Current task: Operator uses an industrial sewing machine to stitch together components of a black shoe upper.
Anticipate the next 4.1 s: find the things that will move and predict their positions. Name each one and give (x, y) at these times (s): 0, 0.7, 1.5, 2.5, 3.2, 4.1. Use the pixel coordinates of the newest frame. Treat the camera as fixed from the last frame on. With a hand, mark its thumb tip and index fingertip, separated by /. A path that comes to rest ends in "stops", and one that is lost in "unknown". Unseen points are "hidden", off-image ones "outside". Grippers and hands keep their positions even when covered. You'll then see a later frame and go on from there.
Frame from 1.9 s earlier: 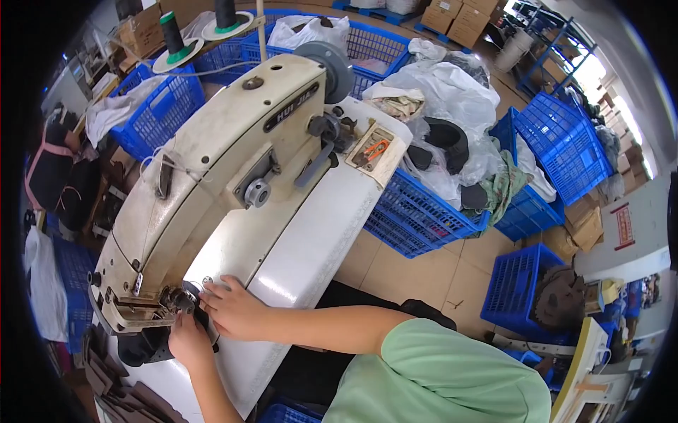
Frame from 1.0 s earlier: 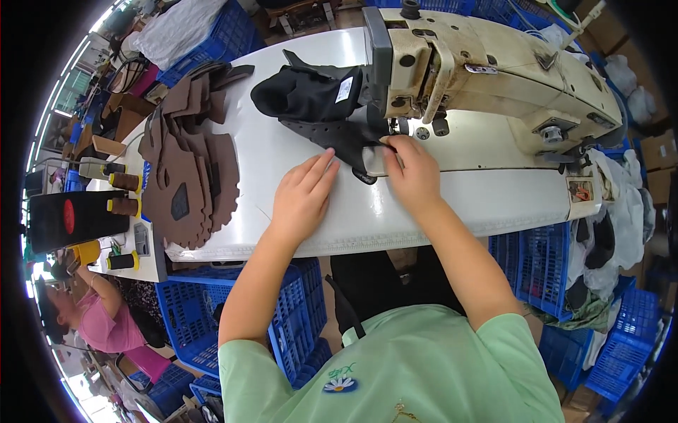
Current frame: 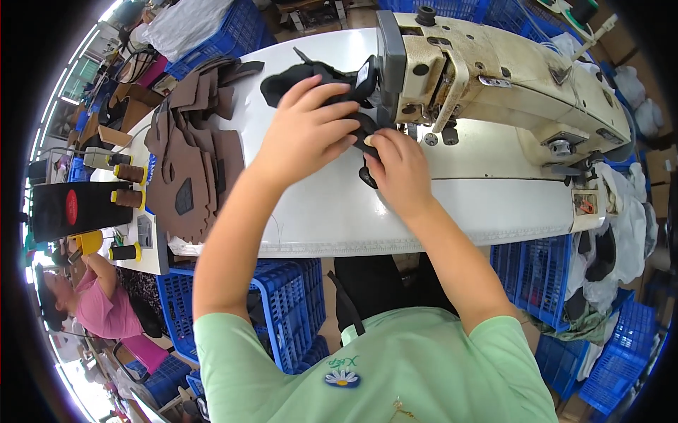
black shoe upper: (323, 100) (329, 99) (326, 124) (330, 131) (328, 142) (331, 151)
left hand: (342, 140)/(350, 122) (311, 104)/(316, 84) (314, 127)/(287, 131) (350, 190)/(378, 160) (336, 182)/(354, 156) (340, 193)/(362, 171)
right hand: (373, 158)/(371, 140) (366, 156)/(371, 140) (347, 186)/(346, 157) (350, 200)/(348, 181) (386, 177)/(381, 158) (390, 185)/(387, 167)

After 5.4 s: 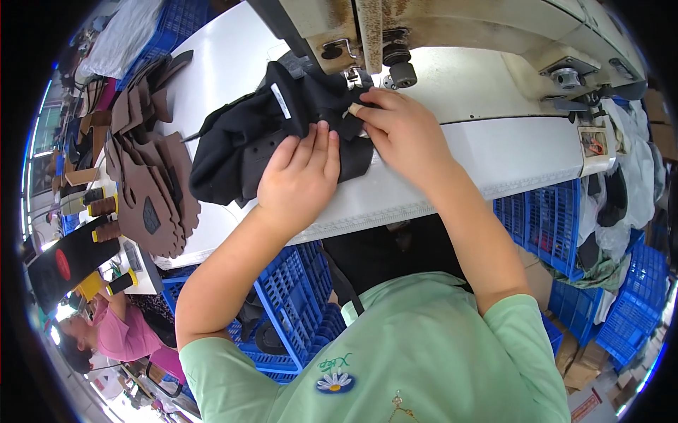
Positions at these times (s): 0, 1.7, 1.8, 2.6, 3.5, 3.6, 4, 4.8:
black shoe upper: (278, 132) (299, 144) (299, 142) (304, 142) (310, 158) (311, 156) (312, 154) (315, 136)
left hand: (320, 165)/(330, 133) (365, 154)/(362, 127) (365, 154)/(365, 127) (270, 68)/(273, 55) (332, 109)/(313, 72) (334, 108)/(315, 68) (323, 101)/(291, 56) (298, 82)/(287, 59)
right hand: (370, 125)/(359, 110) (385, 118)/(375, 107) (386, 119)/(375, 107) (378, 131)/(372, 118) (378, 131)/(374, 115) (380, 131)/(376, 114) (383, 127)/(375, 111) (379, 105)/(372, 93)

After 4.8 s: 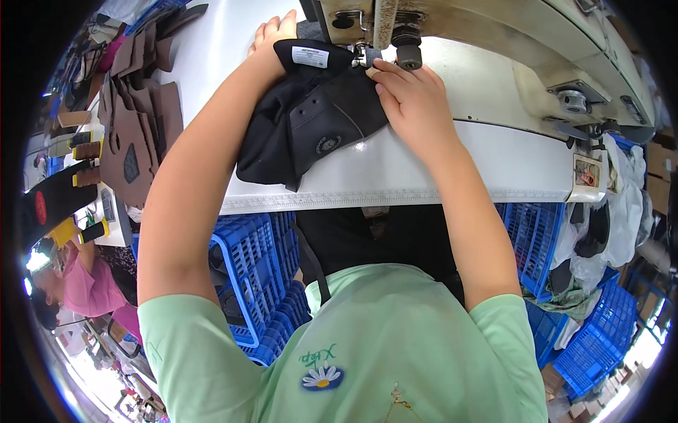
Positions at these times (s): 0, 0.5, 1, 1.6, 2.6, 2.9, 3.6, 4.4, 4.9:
black shoe upper: (309, 109) (324, 86) (296, 105) (290, 91) (292, 93) (293, 91) (289, 76) (284, 72) (283, 59)
left hand: (304, 54)/(298, 29) (312, 128)/(318, 112) (359, 108)/(359, 81) (333, 129)/(354, 99) (341, 130)/(359, 102) (345, 127)/(360, 99) (345, 107)/(358, 81) (339, 113)/(358, 92) (329, 101)/(353, 80)
right hand: (379, 88)/(375, 76) (384, 88)/(379, 80) (399, 79)/(376, 75) (399, 89)/(376, 82) (402, 93)/(376, 83) (404, 91)/(377, 79) (406, 76)/(380, 67) (410, 71)/(382, 66) (409, 69)/(377, 56)

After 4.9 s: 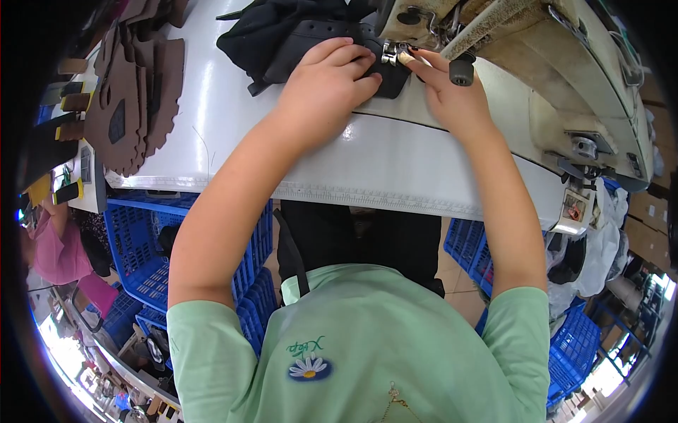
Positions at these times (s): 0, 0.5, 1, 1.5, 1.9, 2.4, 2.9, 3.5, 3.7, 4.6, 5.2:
black shoe upper: (307, 37) (304, 39) (312, 40) (316, 32) (314, 26) (314, 23) (315, 30) (315, 28) (313, 35) (315, 39) (316, 39)
left hand: (346, 91)/(376, 75) (341, 91)/(374, 76) (369, 91)/(379, 79) (333, 82)/(373, 73) (331, 80)/(368, 73) (330, 81)/(367, 75) (355, 73)/(310, 71) (358, 62)/(303, 70) (357, 67)/(308, 76) (359, 69)/(308, 68) (359, 68)/(310, 68)
right hand: (432, 77)/(404, 56) (434, 76)/(406, 59) (424, 77)/(401, 62) (430, 79)/(409, 62) (427, 78)/(408, 64) (422, 80)/(406, 67) (417, 77)/(397, 64) (411, 77)/(396, 65) (411, 80)/(395, 69) (404, 49)/(406, 51) (427, 43)/(420, 39)

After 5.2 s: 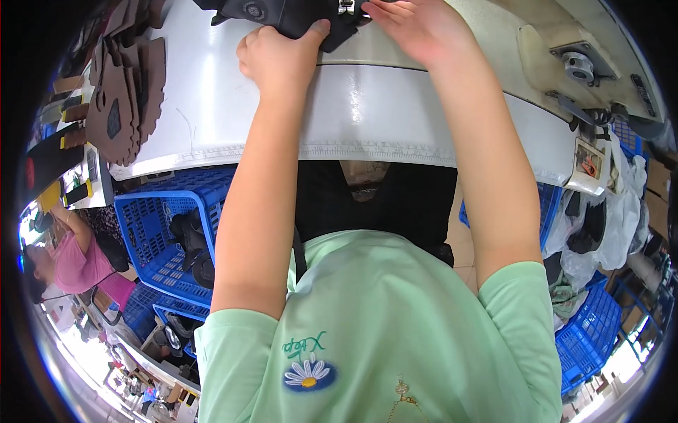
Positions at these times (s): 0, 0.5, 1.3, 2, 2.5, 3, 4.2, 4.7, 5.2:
black shoe upper: (282, 11) (278, 8) (274, 12) (271, 8) (273, 5) (272, 4) outside outside outside
left hand: (326, 28)/(283, 39) (326, 25)/(292, 48) (318, 31)/(292, 45) (291, 48)/(336, 19) (294, 45)/(335, 22) (290, 42)/(334, 20) (295, 39)/(333, 23) (298, 35)/(321, 26) (300, 27)/(320, 21)
right hand: outside (363, 12)/(373, 20) (367, 14)/(375, 13) (366, 11)/(376, 11) (367, 14)/(379, 17) (374, 7)/(380, 14) (377, 15)/(386, 17) (372, 14)/(395, 18) (375, 13)/(396, 21)

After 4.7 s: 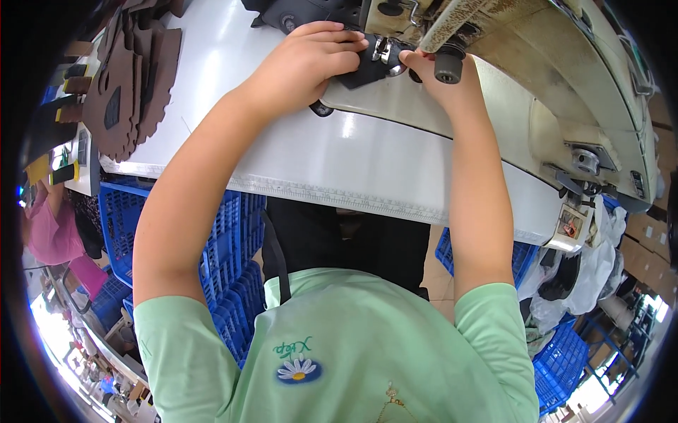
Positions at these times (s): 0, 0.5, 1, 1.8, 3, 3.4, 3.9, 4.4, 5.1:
black shoe upper: (312, 16) (317, 11) (330, 6) outside outside outside outside outside hidden
gray sewing machine handwheel: hidden hidden hidden hidden hidden hidden (643, 192) (631, 174) (631, 174)
left hand: (322, 66)/(348, 63) (326, 57)/(348, 57) (334, 56)/(351, 53) (316, 47)/(347, 46) (317, 49)/(345, 46) (321, 46)/(350, 42) (309, 45)/(339, 39) (309, 50)/(340, 44) (305, 37)/(324, 28)
right hand: (398, 57)/(419, 64) (402, 57)/(419, 68) (401, 54)/(414, 62) (410, 57)/(409, 65) (411, 58)/(410, 75) (409, 57)/(410, 70) (634, 239)/(638, 228) (649, 169)/(641, 166) (580, 235)/(582, 226)

